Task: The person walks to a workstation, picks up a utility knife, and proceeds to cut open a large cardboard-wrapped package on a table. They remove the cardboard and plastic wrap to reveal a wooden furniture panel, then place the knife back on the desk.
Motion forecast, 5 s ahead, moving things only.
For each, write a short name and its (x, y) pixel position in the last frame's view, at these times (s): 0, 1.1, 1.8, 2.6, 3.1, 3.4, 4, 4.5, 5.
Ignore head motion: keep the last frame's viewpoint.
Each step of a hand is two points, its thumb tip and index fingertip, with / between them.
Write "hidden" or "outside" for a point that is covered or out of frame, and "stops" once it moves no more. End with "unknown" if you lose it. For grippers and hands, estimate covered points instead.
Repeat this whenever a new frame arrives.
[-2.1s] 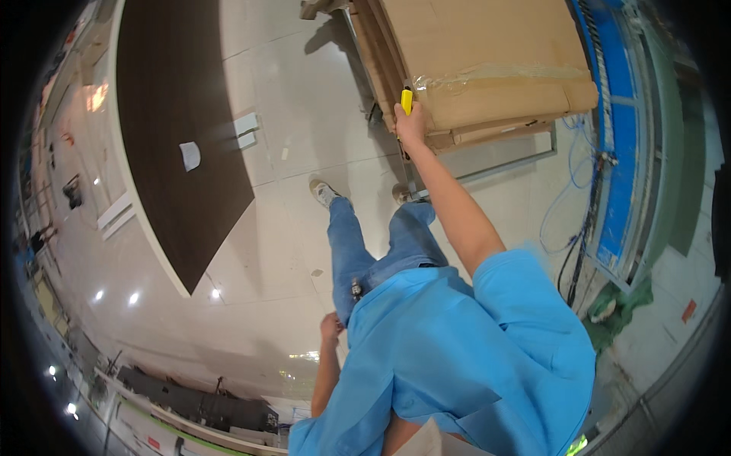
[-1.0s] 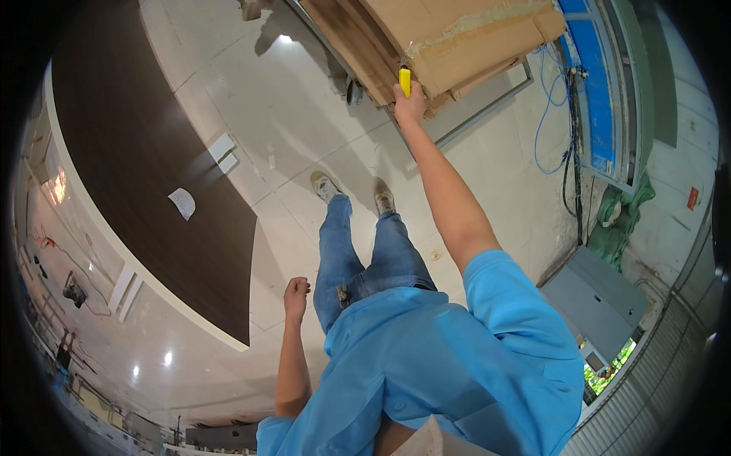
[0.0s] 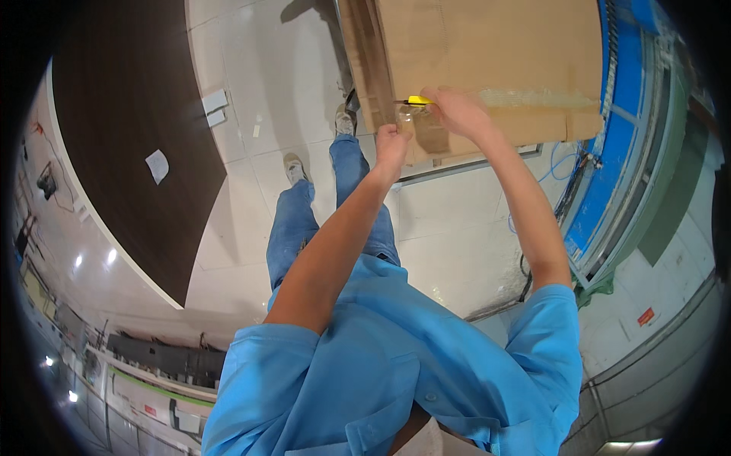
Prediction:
yellow utility knife: (419, 100) (517, 100) (554, 204) (557, 78) (597, 99) (547, 145) (546, 150) (423, 202) (361, 94)
large brown cardboard wrapping: (491, 57) (512, 34) (525, 42) (572, 70) (581, 105) (548, 96) (571, 101) outside outside
left hand: (407, 131)/(404, 128) (433, 169)/(432, 164) (473, 114)/(463, 97) (520, 101)/(510, 82) (509, 203)/(516, 173) (500, 175)/(493, 152) (440, 204)/(421, 191) (335, 251)/(329, 248) (268, 236)/(273, 232)
right hand: (431, 108)/(429, 99) (527, 111)/(523, 104) (553, 214)/(558, 205) (569, 83)/(560, 78) (600, 108)/(599, 101) (550, 150)/(548, 142) (542, 161)/(543, 149) (423, 207)/(421, 204) (359, 111)/(364, 102)

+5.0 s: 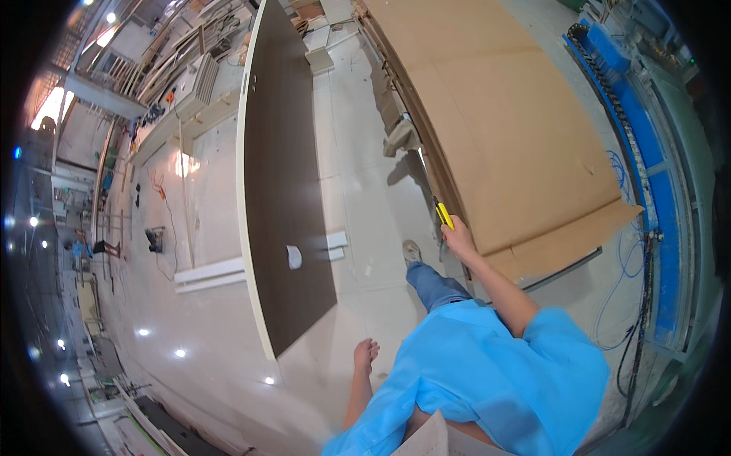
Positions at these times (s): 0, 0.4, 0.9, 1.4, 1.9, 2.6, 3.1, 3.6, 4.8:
yellow utility knife: (444, 215) (432, 112) (435, 79) (438, 91) (385, 16) (396, 29) (373, 1) outside (406, 46)
large brown cardboard wrapping: (491, 103) (491, 103) (491, 103) (491, 103) (491, 103) (491, 103) (491, 103) (491, 103) (423, 11)
left hand: (369, 341)/(373, 340) (336, 310)/(341, 314) (268, 151)/(271, 159) (309, 98)/(310, 103) (298, 62)/(300, 67) (338, 4)/(340, 8) (350, 11)/(350, 17) (335, 1)/(337, 5) outside
right hand: (444, 226)/(447, 223) (430, 119)/(439, 112) (435, 86)/(441, 80) (433, 94)/(444, 94) (384, 20)/(389, 18) (391, 28)/(400, 30) (371, 2)/(375, 4) outside/(376, 2) (409, 44)/(403, 44)

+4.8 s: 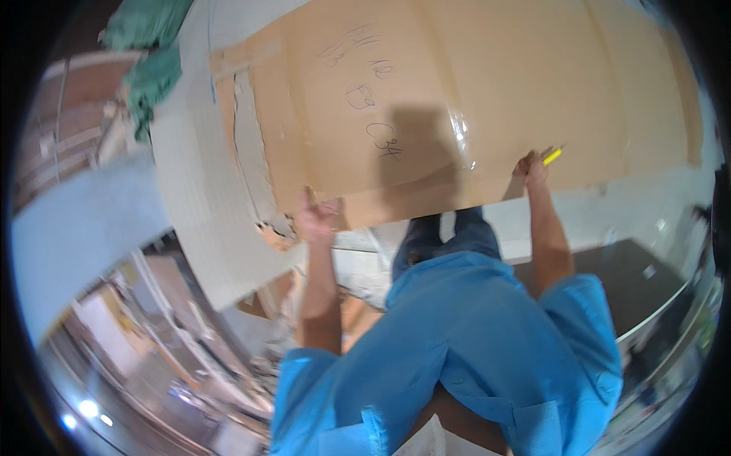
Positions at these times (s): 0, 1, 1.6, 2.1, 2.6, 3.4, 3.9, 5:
yellow utility knife: (552, 157) (585, 128) hidden hidden (576, 181) (594, 259) (674, 215) hidden
large brown cardboard wrapping: (480, 103) (516, 93) outside outside outside (645, 44) (639, 42) hidden
left hand: (303, 190)/(312, 182) (298, 159)/(307, 152) (166, 35)/(199, 14) outside outside (638, 13)/outside (624, 27)/(618, 21) unknown
right hand: (530, 148)/(529, 157) (569, 125)/(570, 131) unknown

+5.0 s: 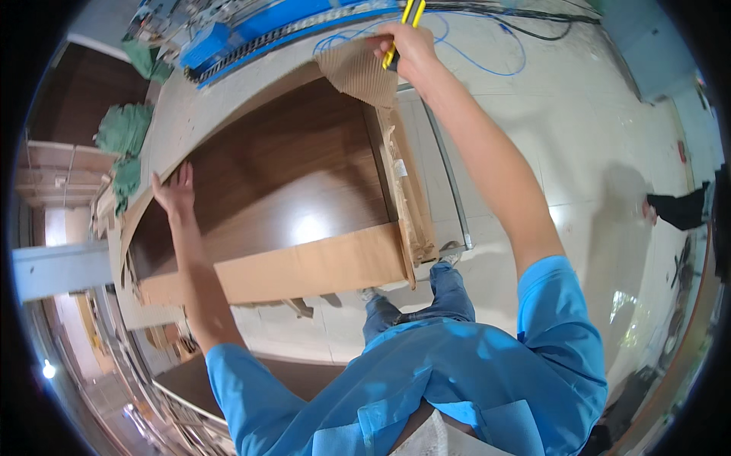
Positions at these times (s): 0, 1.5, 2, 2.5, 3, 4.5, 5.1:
yellow utility knife: (409, 21) outside (463, 82) (530, 141) (456, 138) hidden (256, 265)
large brown cardboard wrapping: (251, 108) (320, 20) (293, 49) (384, 168) (222, 243) stops
left hand: (153, 172)/(166, 167) (426, 222)/(416, 242) (377, 284)/(363, 298) (446, 316)/(453, 317) (368, 316)/(369, 312) (278, 365)/(283, 363) (195, 340)/(200, 338)
right hand: (381, 28)/(384, 29) outside (459, 91)/(463, 90) (530, 155)/(533, 154) (451, 155)/(451, 151) (325, 259)/(323, 252) (250, 266)/(256, 267)

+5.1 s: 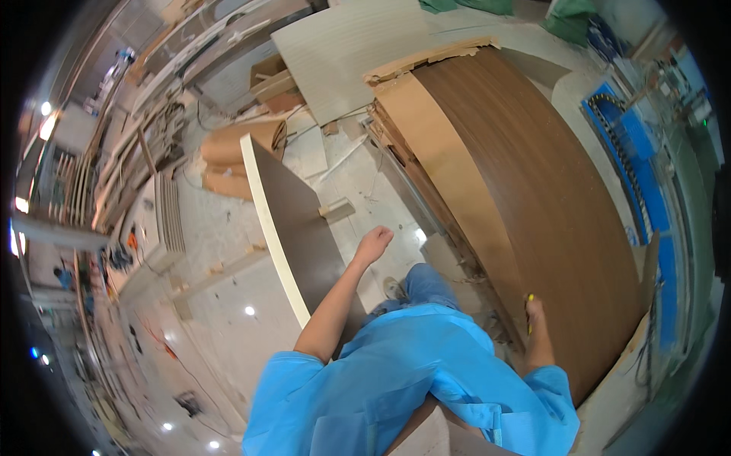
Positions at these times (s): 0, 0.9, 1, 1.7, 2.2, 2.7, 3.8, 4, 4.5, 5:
yellow utility knife: (530, 306) (428, 234) (418, 240) (403, 249) (405, 243) (404, 243) (414, 222) (424, 272) (417, 366) (437, 408)
large brown cardboard wrapping: (463, 188) (423, 241) (409, 234) (376, 215) (380, 234) (367, 224) (443, 278) (472, 303) stops
left hand: (391, 234)/(389, 236) (365, 92)/(370, 97) (360, 85)/(365, 94) (361, 81)/(367, 63) (403, 91)/(417, 78) (371, 67)/(377, 61) (402, 104)/(405, 96) (401, 136)/(405, 130) (465, 239)/(465, 239) (516, 333)/(510, 329)
right hand: (524, 295)/(524, 302) (422, 228)/(425, 229) (411, 238)/(420, 236) (405, 235)/(410, 244) (411, 228)/(416, 242) (409, 230)/(418, 244) (426, 211)/(422, 216) (434, 265)/(430, 265) (422, 363)/(416, 359) (442, 406)/(440, 402)

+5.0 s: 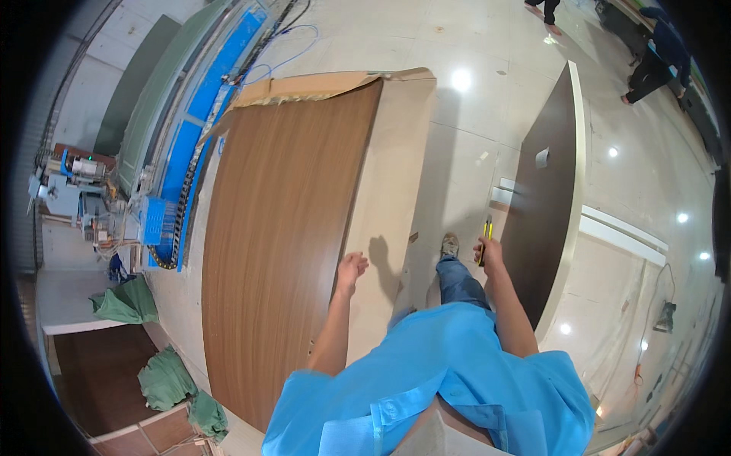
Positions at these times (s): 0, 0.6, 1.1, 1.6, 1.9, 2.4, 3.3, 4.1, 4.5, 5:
yellow utility knife: (487, 237) (519, 103) (537, 83) (477, 4) (390, 9) (253, 82) (235, 84) (247, 84) (249, 90) (297, 73)
large brown cardboard wrapping: (383, 205) (383, 205) (391, 174) (362, 156) (369, 156) (366, 138) (363, 109) (373, 122) (390, 143) (352, 159)
left hand: (359, 253)/(362, 255) (338, 119)/(346, 130) (360, 90)/(348, 97) (378, 84)/(363, 90) (385, 79)/(368, 85) (393, 73)/(377, 80) (407, 61)/(393, 74) (400, 63)/(409, 80) (404, 61)/(413, 80) (360, 84)/(361, 90)
right hand: (481, 236)/(479, 239) (514, 105)/(516, 111) (534, 82)/(535, 87) (481, 7)/(485, 9) (394, 9)/(396, 9) (258, 80)/(255, 82) (242, 83)/(240, 84) (248, 88)/(253, 85) (251, 95)/(256, 95) (299, 74)/(301, 75)

